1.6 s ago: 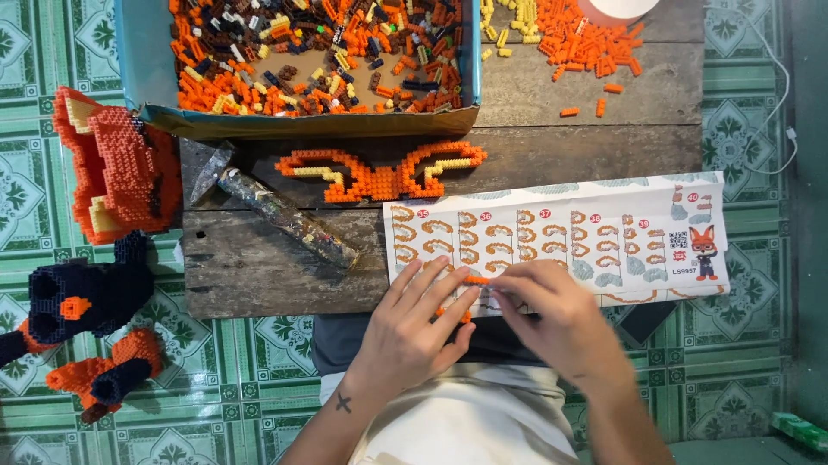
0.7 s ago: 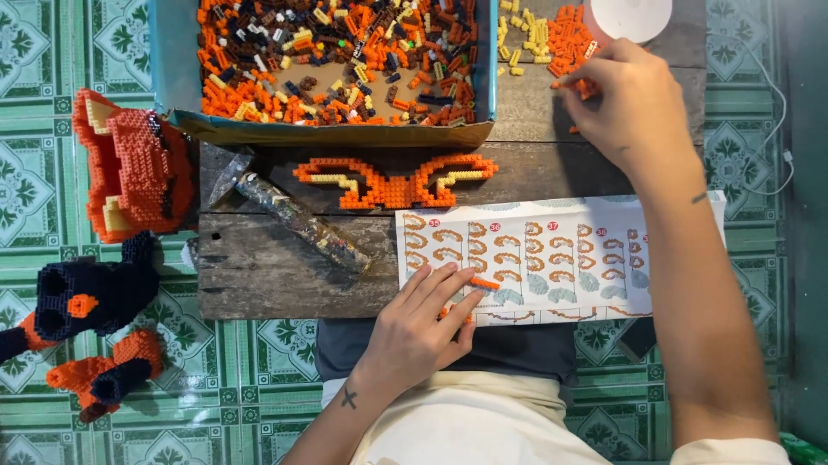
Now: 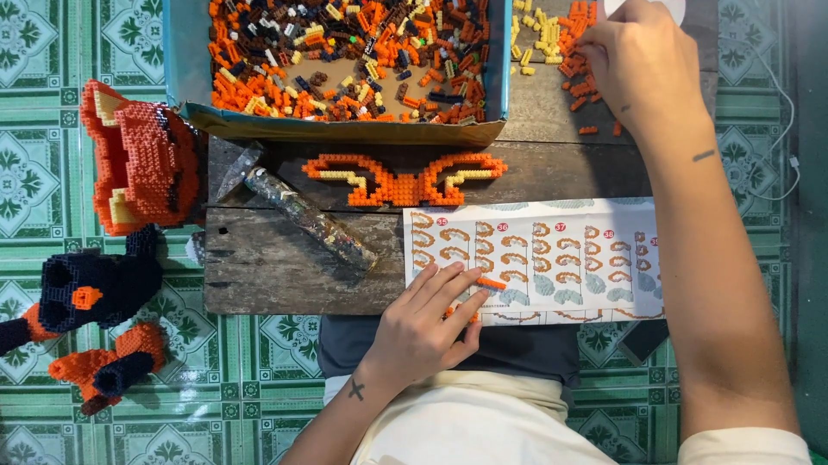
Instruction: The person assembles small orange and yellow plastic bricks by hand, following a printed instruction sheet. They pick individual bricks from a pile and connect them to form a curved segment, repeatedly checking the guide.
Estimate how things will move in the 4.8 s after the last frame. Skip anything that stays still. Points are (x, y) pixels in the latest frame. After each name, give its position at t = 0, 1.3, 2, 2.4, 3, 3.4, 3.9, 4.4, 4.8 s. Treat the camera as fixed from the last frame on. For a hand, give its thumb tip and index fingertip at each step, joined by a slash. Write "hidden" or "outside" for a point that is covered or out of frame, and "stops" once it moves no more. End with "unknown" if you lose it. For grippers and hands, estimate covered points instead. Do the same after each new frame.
small orange brick: hidden hidden (507, 301) (511, 304) (504, 290) (498, 287) stops
right hand: (592, 47)/(590, 36) (535, 300)/(531, 286) (514, 313)/(513, 297) (516, 314)/(518, 308) (510, 301)/(508, 286) (516, 306)/(505, 284) (509, 308)/(504, 295) stops

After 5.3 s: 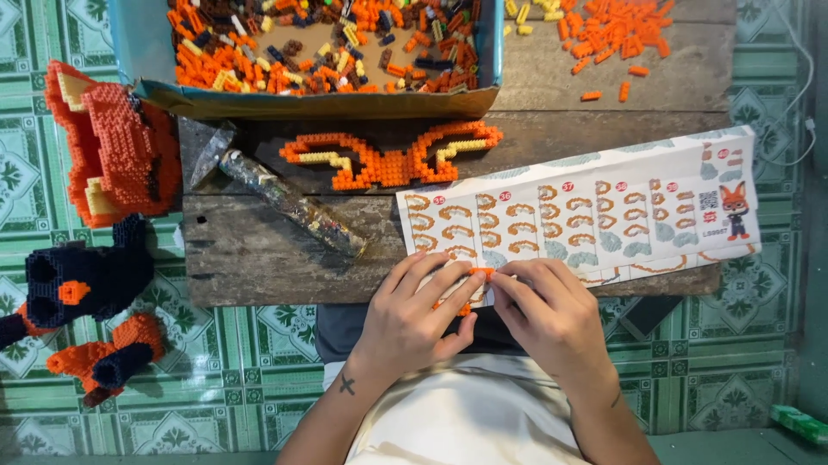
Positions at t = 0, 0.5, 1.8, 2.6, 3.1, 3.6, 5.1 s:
long orange brick: (591, 96) (591, 96) (591, 96) (591, 96) (591, 96) hidden (494, 284)
right hand: (502, 290)/(496, 277) (501, 290)/(499, 280) (504, 288)/(498, 278) (500, 282)/(498, 276) (503, 278)/(506, 276) (595, 102)/(586, 84) (502, 302)/(504, 290)

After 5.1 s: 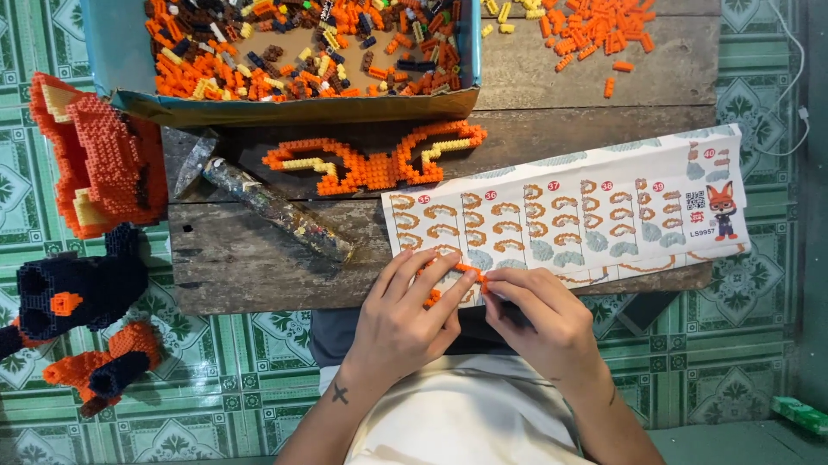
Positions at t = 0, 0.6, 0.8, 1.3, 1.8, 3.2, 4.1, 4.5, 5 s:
right hand: (491, 299)/(492, 287) (492, 301)/(490, 288) (488, 298)/(487, 285) (488, 299)/(481, 283) (574, 70)/(576, 56) (541, 190)/(541, 174) (514, 290)/(509, 278) (492, 296)/(493, 291) (492, 296)/(488, 287)

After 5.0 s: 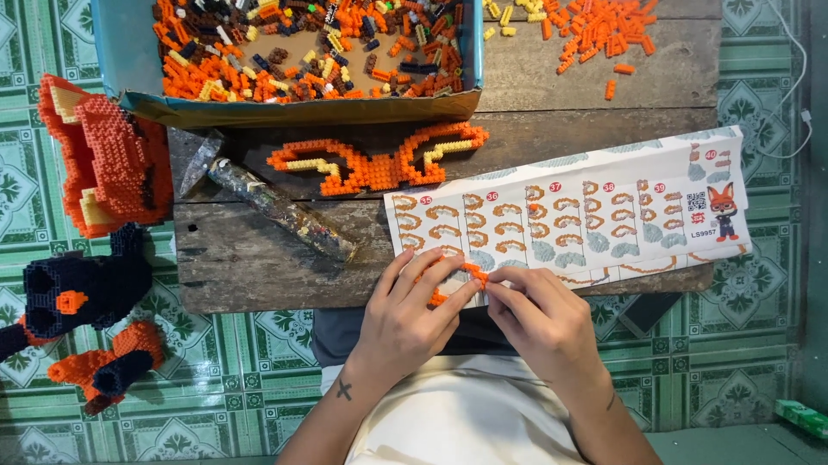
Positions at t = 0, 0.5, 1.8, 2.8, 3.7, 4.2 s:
curved orange brick segment: (459, 280) (452, 288) (479, 310) (492, 299) (492, 299) (459, 248)
tiny orange brick: (533, 209) (526, 208) hidden (490, 281) (489, 280) hidden
left hand: (456, 308)/(473, 282) (459, 292)/(460, 271) (464, 317)/(475, 281) (487, 305)/(497, 281) (489, 304)/(497, 285) (456, 258)/(470, 235)
right hand: (497, 297)/(492, 288) (531, 217)/(524, 199) (517, 288)/(521, 276) (495, 296)/(505, 278) (496, 296)/(505, 275) (525, 249)/(526, 233)

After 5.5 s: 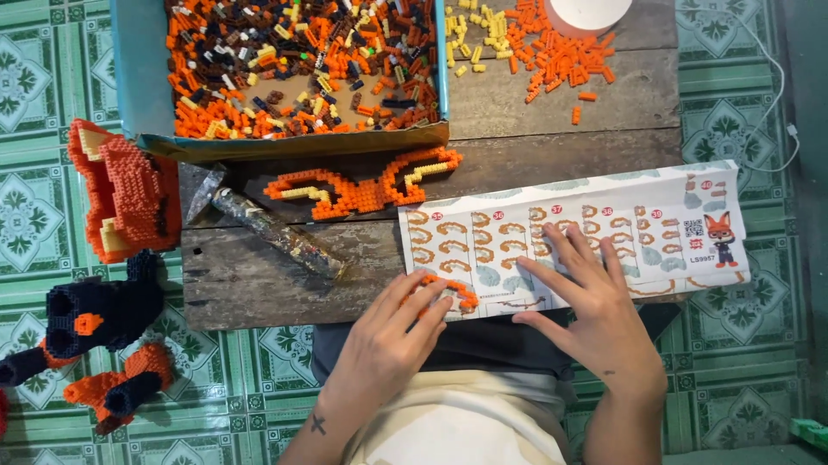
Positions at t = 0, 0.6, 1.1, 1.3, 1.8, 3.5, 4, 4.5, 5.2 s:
printed instruction sheet: (573, 240) (582, 244) (580, 245) (581, 243) (613, 239) (593, 237) stops
curved orange brick segment: (445, 292) (431, 287) (427, 286) (429, 286) (454, 263) (429, 258) (429, 258) (437, 262) (469, 273)
short yellow brick: hidden hidden hidden hidden hidden hidden hidden (549, 220) (531, 183)
left hand: (438, 325)/(446, 297) (425, 321)/(415, 269) (431, 324)/(423, 295) (428, 321)/(425, 297) (415, 247)/(416, 219) unknown
right hand: (517, 322)/(521, 261) (526, 325)/(530, 269) (523, 323)/(527, 272) (525, 322)/(529, 271) (552, 313)/(559, 265) (489, 81)/(483, 66) (494, 94)/(489, 80) (559, 231)/(557, 216) (538, 153)/(544, 141)

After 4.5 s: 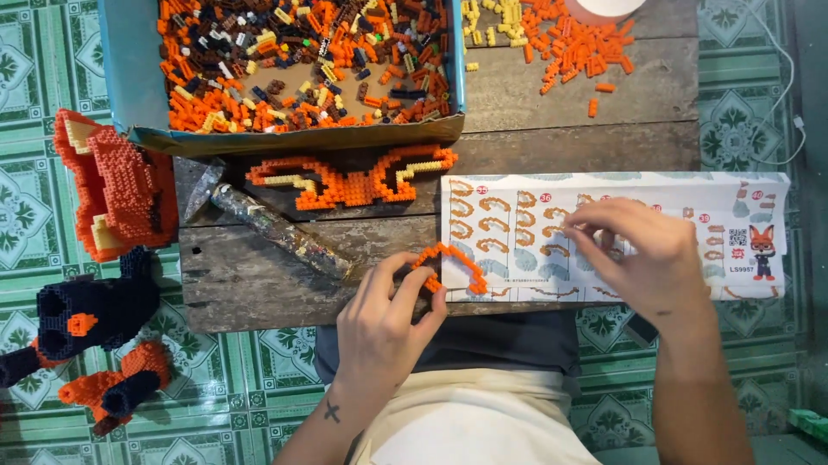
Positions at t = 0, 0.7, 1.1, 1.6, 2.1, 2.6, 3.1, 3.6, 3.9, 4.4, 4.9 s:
curved orange brick segment: (448, 267) (482, 279) (480, 277) (482, 289) (487, 285) (484, 287) (483, 290) (473, 281) (469, 281) (466, 281) (485, 290)
short yellow brick: (565, 227) (546, 188) (536, 167) (536, 167) (536, 167) (536, 167) (536, 167) (536, 167) (536, 167) (536, 167) hidden
small yellow brick: hidden hidden hidden hidden hidden (522, 93) (540, 255) hidden hidden hidden hidden
left hand: (432, 290)/(426, 270) (469, 301)/(460, 270) (467, 299)/(461, 274) (473, 309)/(457, 288) (481, 311)/(458, 290) (474, 310)/(459, 290) (474, 304)/(463, 288) (475, 303)/(470, 286) (475, 301)/(468, 284) (471, 297)/(466, 283) (478, 306)/(469, 286)
right hand: (573, 237)/(572, 222) (551, 156)/(558, 144) (527, 32)/(525, 27) (532, 28)/(523, 19) (532, 22)/(527, 23) (521, 101)/(522, 87) (552, 262)/(551, 251) (491, 291)/(491, 291) (479, 287)/(479, 287) (471, 287)/(473, 288) (504, 138)/(504, 137)

